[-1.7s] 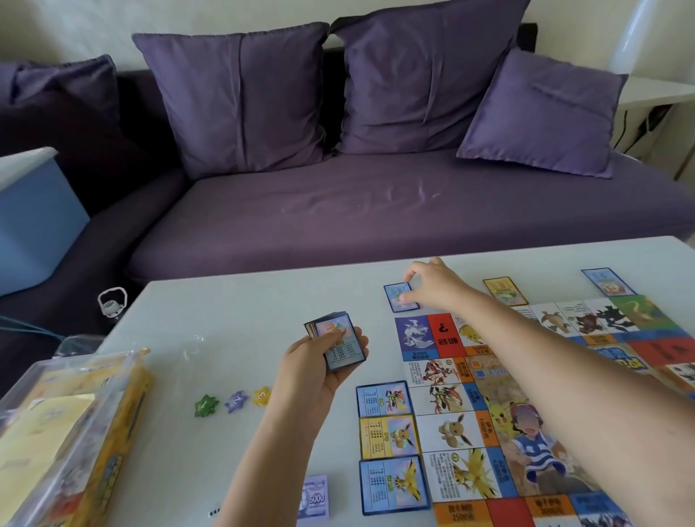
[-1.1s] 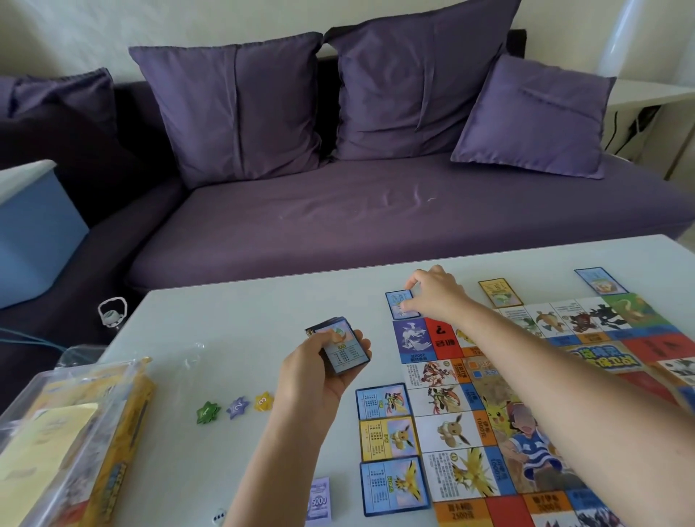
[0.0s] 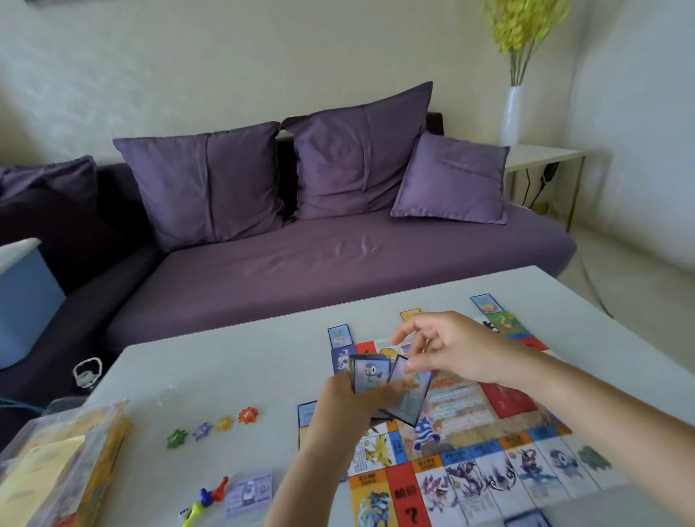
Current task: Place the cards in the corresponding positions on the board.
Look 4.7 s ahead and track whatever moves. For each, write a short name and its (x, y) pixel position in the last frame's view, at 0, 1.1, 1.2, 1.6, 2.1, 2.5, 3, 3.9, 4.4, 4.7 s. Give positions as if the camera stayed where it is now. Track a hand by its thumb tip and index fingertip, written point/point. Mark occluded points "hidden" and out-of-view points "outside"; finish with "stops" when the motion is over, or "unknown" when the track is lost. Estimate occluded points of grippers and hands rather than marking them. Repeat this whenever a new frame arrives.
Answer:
stack of game cards: (370, 376) (398, 319) (401, 316) (401, 321) (399, 324) (396, 317) (407, 326) (481, 462) (524, 493) (521, 493)
blue Charizard card: (407, 389) (438, 303) (436, 304) (435, 310) stops
blue Piplup card: (371, 375) (399, 317) (402, 315) (402, 320) (399, 322) (397, 315) (419, 325) (598, 478) outside outside
yellow Bulbasaur card: hidden hidden hidden hidden hidden hidden hidden (503, 475) (561, 516) (557, 516)
left hand: (401, 390)/(391, 389) (402, 316)/(410, 314) (404, 315)/(413, 312) (405, 319)/(405, 317) (403, 320)/(402, 319) (401, 313)/(403, 310) (426, 320)/(419, 322) (484, 452)/(511, 453) (518, 477)/(542, 476) (513, 479)/(536, 473)
right hand: (403, 366)/(391, 347) (442, 297)/(446, 303) (438, 298)/(443, 303) (435, 300)/(441, 304) (432, 310)/(445, 311) (433, 300)/(448, 309) (444, 294)/(439, 313) (595, 454)/(609, 467) outside (621, 522)/(655, 526)

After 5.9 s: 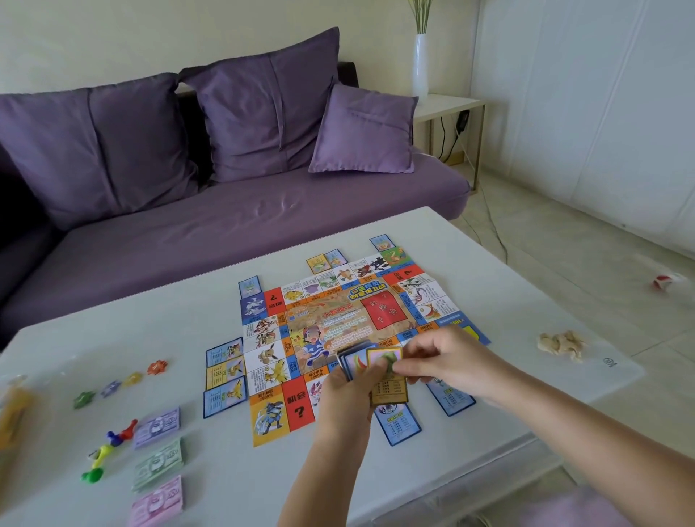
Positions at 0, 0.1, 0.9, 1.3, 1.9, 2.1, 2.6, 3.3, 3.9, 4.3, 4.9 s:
stack of game cards: (355, 361) (360, 359) (422, 393) (422, 393) (411, 377) (391, 371) (385, 388) (379, 333) (400, 315) (398, 318) (398, 323)
yellow Bulbasaur card: (387, 376) (395, 373) (472, 375) stops
blue card with orange creature: hidden hidden (424, 397) (424, 396) (414, 380) (404, 372) (412, 374) (464, 274) (467, 295) stops
blue card with dark creature: hidden hidden hidden hidden hidden hidden (385, 388) (382, 333) (403, 314) (401, 317) (401, 321)
left hand: (386, 362)/(386, 362) (389, 358)/(391, 361) (428, 384)/(441, 378) (428, 382)/(434, 375) (416, 365)/(424, 358) (409, 358)/(400, 363) (393, 390)/(396, 384) (386, 330)/(384, 328) (409, 314)/(403, 312) (407, 315)/(402, 313) (396, 319)/(398, 316)
right hand: (391, 368)/(396, 371) (397, 359)/(401, 366) (461, 361)/(475, 368) (461, 363)/(487, 371) (459, 340)/(481, 357) (436, 340)/(440, 348) (414, 368)/(413, 359) (471, 277)/(467, 282) (471, 293)/(480, 284) stops

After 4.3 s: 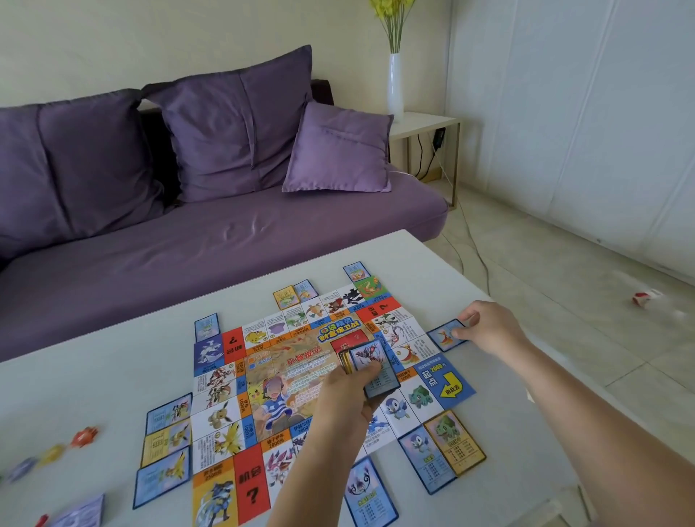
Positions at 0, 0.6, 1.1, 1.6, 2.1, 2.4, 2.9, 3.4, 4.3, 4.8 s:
stack of game cards: (370, 368) (370, 376) (357, 385) (274, 429) outside outside outside outside outside outside
blue card with dark creature: (374, 367) (373, 374) (363, 382) (310, 417) (310, 502) (320, 521) outside stops
yellow card with pink-white creature: hidden hidden hidden (277, 435) outside outside outside outside outside outside
left hand: (380, 366)/(376, 361) (368, 371)/(370, 368) (357, 387)/(358, 387) (288, 420)/(289, 421) outside/(246, 523) outside outside outside outside/(299, 524) outside/(277, 510)
right hand: (452, 331)/(462, 317) (452, 327)/(462, 317) (377, 340)/(378, 349) (317, 395)/(321, 391) (314, 471)/(310, 459) (317, 490)/(317, 475) (318, 501)/(327, 479) (327, 490)/(334, 481) (352, 493)/(359, 490) (341, 469)/(347, 467)

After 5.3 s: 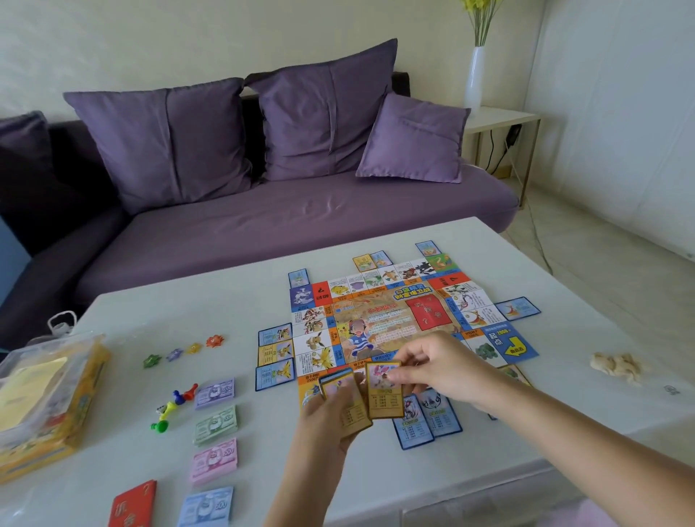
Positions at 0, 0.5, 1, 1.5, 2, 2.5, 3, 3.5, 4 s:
stack of game cards: (345, 402) (312, 421) (336, 441) (346, 442) (346, 440) (306, 397) (316, 401) (386, 398) (414, 335)
yellow card with pink-white creature: (384, 390) (393, 396) (379, 427) (380, 429) stops
yellow card with red-blue creature: (346, 403) (314, 422) (338, 441) (348, 442) (349, 441) (339, 409) (419, 347) (502, 355) (496, 300)
yellow card with purple creature: hidden hidden hidden hidden hidden hidden (317, 404) (387, 400) (418, 337)
left hand: (354, 385)/(359, 383) (313, 408)/(327, 402) (334, 427)/(347, 423) (344, 429)/(354, 425) (347, 430)/(355, 422) (339, 398)/(338, 385) (323, 384)/(330, 377) (391, 390)/(407, 381) (419, 325)/(433, 330)
right hand: (388, 379)/(390, 378) (396, 386)/(397, 384) (373, 417)/(381, 399) (373, 415)/(385, 397) (368, 417)/(387, 404) (350, 376)/(350, 380) (426, 340)/(418, 332) (502, 340)/(496, 329) (506, 300)/(499, 284)

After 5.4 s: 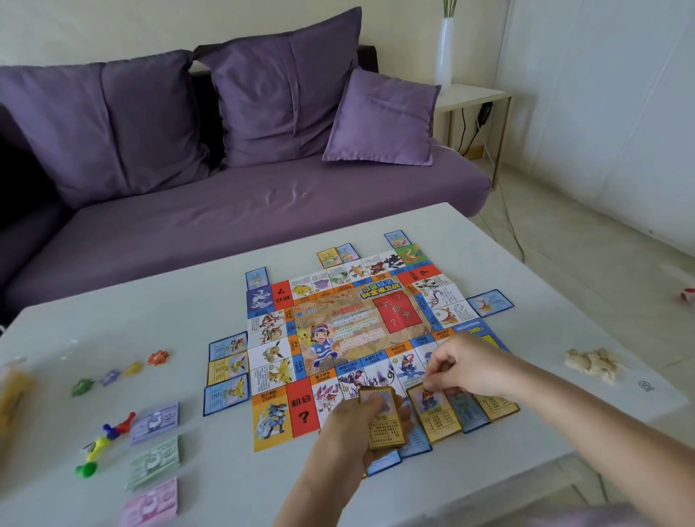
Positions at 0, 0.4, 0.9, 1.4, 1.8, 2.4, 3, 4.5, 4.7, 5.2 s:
stack of game cards: (381, 417) (382, 420) (381, 420) (317, 382) (267, 396) (252, 414) (243, 296) (287, 289) (288, 290) (287, 272)
yellow card with purple creature: (382, 417) (383, 420) (382, 420) (345, 390) (303, 406) (279, 367) (322, 244) (313, 261) stops
blue card with serpent creature: hidden hidden hidden hidden (267, 396) (252, 414) (243, 296) (287, 289) (288, 290) (288, 272)
left hand: (385, 405)/(397, 405) (383, 411)/(399, 411) (384, 411)/(403, 413) (344, 372)/(349, 381) (294, 383)/(302, 382) (264, 402)/(266, 397) (246, 292)/(252, 286) (291, 285)/(298, 282) (290, 285)/(297, 283) (291, 267)/(297, 265)
right hand: (418, 388)/(424, 387) (428, 396)/(430, 391) (426, 392)/(430, 383) (376, 340)/(378, 344) (310, 384)/(309, 378) (274, 367)/(278, 372) (327, 239)/(319, 239) (309, 257)/(310, 245) (309, 259)/(312, 248) (307, 235)/(307, 239)

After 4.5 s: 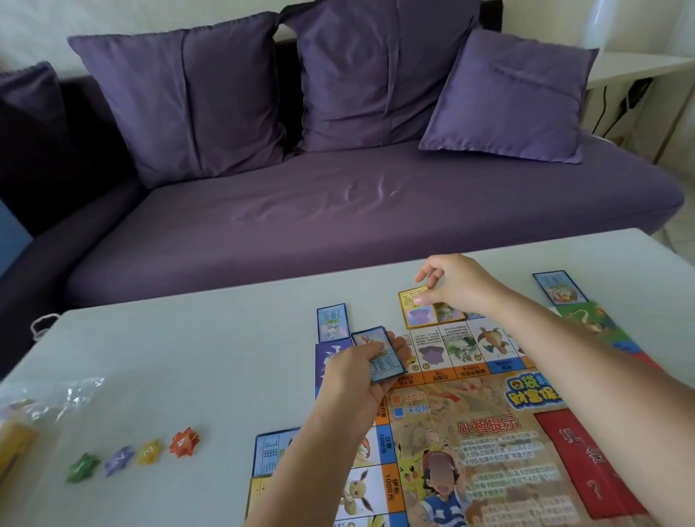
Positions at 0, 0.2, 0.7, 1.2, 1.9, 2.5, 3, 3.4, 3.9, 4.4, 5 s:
stack of game cards: (379, 353) (379, 354) (386, 334) (391, 387) outside (620, 507) outside outside (694, 459) (685, 459) outside
blue card with serpent creature: (379, 353) (379, 354) (388, 334) (438, 418) outside outside outside outside outside outside outside
left hand: (386, 348)/(395, 342) (385, 349)/(394, 343) (394, 328)/(402, 324) (445, 423)/(427, 404) outside (658, 498)/(623, 484) outside outside outside outside outside
right hand: (413, 300)/(414, 281) (412, 303)/(417, 284) (426, 277)/(424, 283) (443, 410)/(444, 405) outside outside outside outside outside outside outside

